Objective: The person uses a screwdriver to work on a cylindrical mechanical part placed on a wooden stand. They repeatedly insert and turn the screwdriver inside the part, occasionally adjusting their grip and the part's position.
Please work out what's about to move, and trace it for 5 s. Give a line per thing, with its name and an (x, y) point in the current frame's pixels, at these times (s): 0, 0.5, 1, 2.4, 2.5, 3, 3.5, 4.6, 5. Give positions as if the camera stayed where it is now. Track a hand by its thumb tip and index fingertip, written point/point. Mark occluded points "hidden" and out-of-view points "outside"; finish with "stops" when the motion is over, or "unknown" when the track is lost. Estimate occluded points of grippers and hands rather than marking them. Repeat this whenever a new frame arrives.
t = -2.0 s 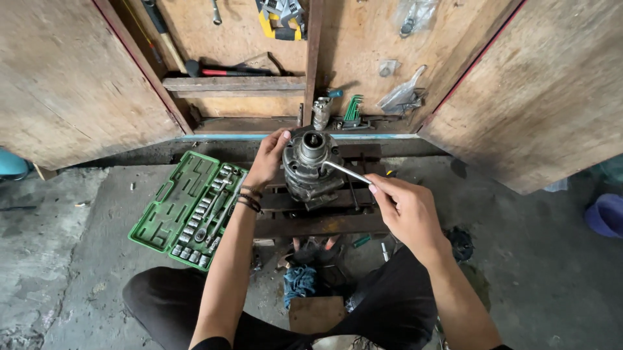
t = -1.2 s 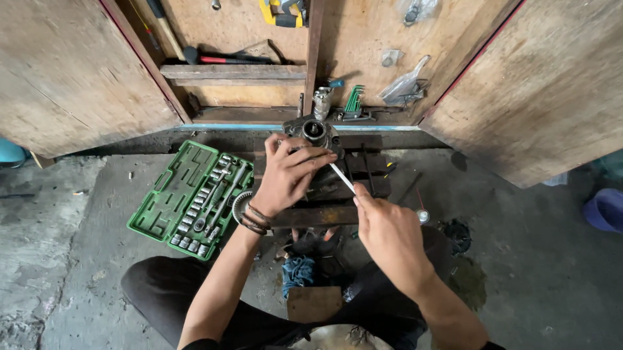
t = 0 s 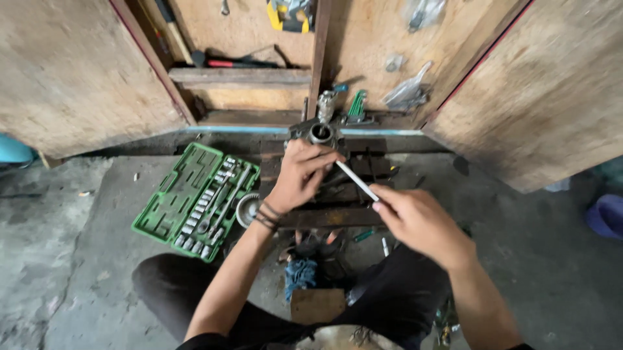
cylindrical metal mechanical part: (320, 144) (324, 144) (322, 145) (312, 149) (311, 152) (314, 151) (319, 149) (318, 147) (331, 158)
long silver hex key tool: (361, 185) (348, 175) (347, 177) (376, 193) (378, 194) (367, 179) (359, 175) (358, 173) (357, 162)
left hand: (330, 167)/(342, 158) (346, 159)/(353, 134) (332, 153)/(325, 115) (357, 156)/(341, 165) (358, 154)/(340, 163) (362, 160)/(352, 154) (353, 156)/(307, 121) (337, 153)/(320, 130) (344, 162)/(333, 135)
right hand: (380, 208)/(368, 189) (354, 185)/(351, 169) (352, 186)/(349, 170) (333, 199)/(338, 178) (320, 242)/(326, 226) (365, 183)/(372, 170) (368, 182)/(370, 180) (365, 177)/(381, 185) (356, 160)/(376, 152)

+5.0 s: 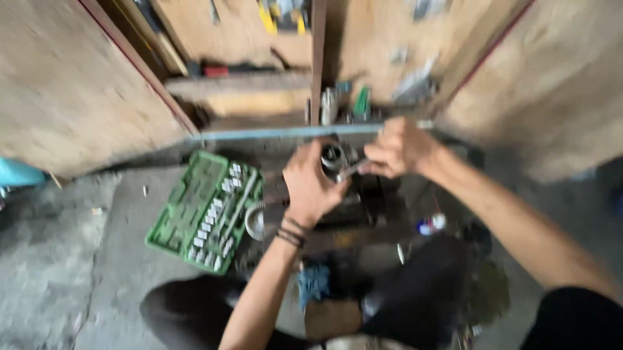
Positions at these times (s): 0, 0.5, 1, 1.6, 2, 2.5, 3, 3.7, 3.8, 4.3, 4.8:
cylindrical metal mechanical part: (334, 163) (334, 147) (332, 145) (330, 148) (329, 144) stops
long silver hex key tool: (362, 164) (366, 152) (366, 149) (349, 133) (348, 135) (354, 137) (356, 180) (333, 196) (331, 196) (321, 195) (317, 192)
left hand: (348, 166)/(334, 138) (355, 161)/(331, 125) (355, 176)/(310, 116) (345, 177)/(319, 131) (339, 157)/(336, 149) (334, 152)/(337, 152) (341, 158)/(345, 153) (334, 158)/(342, 151) stops
right hand: (361, 162)/(382, 152) (366, 156)/(388, 150) (369, 153)/(384, 150) (354, 133)/(355, 125) (352, 133)/(350, 127) (362, 140)/(360, 136) (364, 205)/(355, 183) (322, 245)/(320, 201) (317, 246)/(316, 201) (299, 240)/(304, 202) (289, 230)/(297, 195)

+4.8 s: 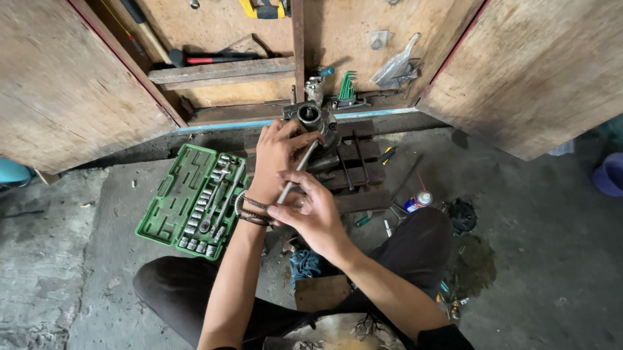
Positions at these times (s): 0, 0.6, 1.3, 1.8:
long silver hex key tool: (296, 174) (346, 123) (331, 112) (345, 111)
right hand: (270, 211)/(277, 179) (363, 107)/(368, 101) (337, 72)/(337, 71) (371, 85)/(371, 87)

